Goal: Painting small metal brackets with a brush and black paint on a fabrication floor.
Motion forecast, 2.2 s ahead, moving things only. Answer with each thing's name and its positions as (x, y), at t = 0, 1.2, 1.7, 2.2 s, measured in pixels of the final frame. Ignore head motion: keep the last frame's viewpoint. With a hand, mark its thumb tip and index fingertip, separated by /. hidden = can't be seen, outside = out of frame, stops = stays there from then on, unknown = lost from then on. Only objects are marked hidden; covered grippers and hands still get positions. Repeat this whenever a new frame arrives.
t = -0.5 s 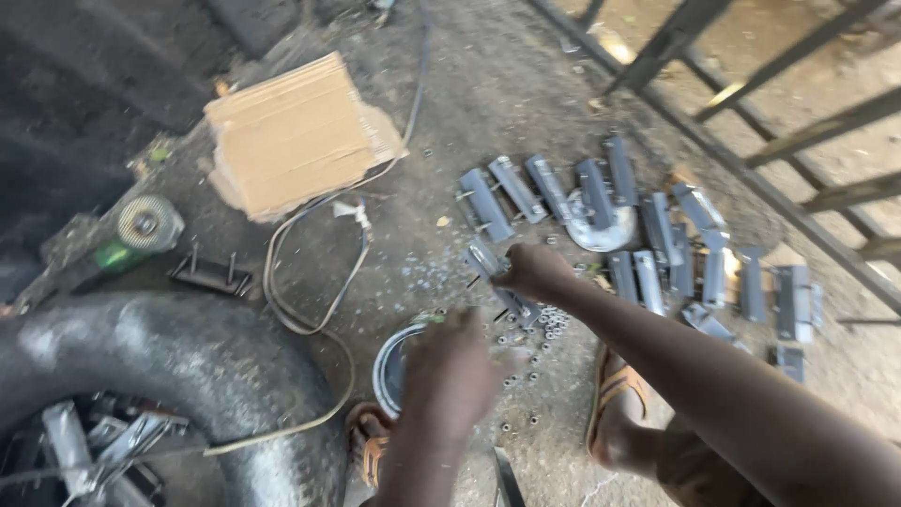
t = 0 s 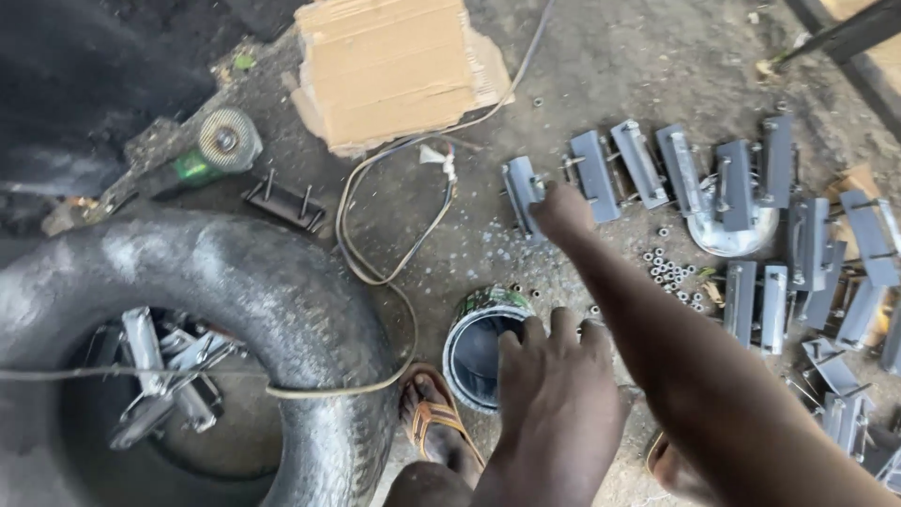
dark metal bracket with bolts: (286, 206) (286, 206) (295, 196) (315, 180)
paintbrush with grey handle: hidden (434, 282) (380, 249) (407, 219)
left hand: (603, 385)/(596, 341) (522, 348)/(494, 316) unknown
right hand: (540, 208)/(541, 202) (377, 227)/(387, 232) (330, 203)/(342, 193) (363, 196)/(369, 191)

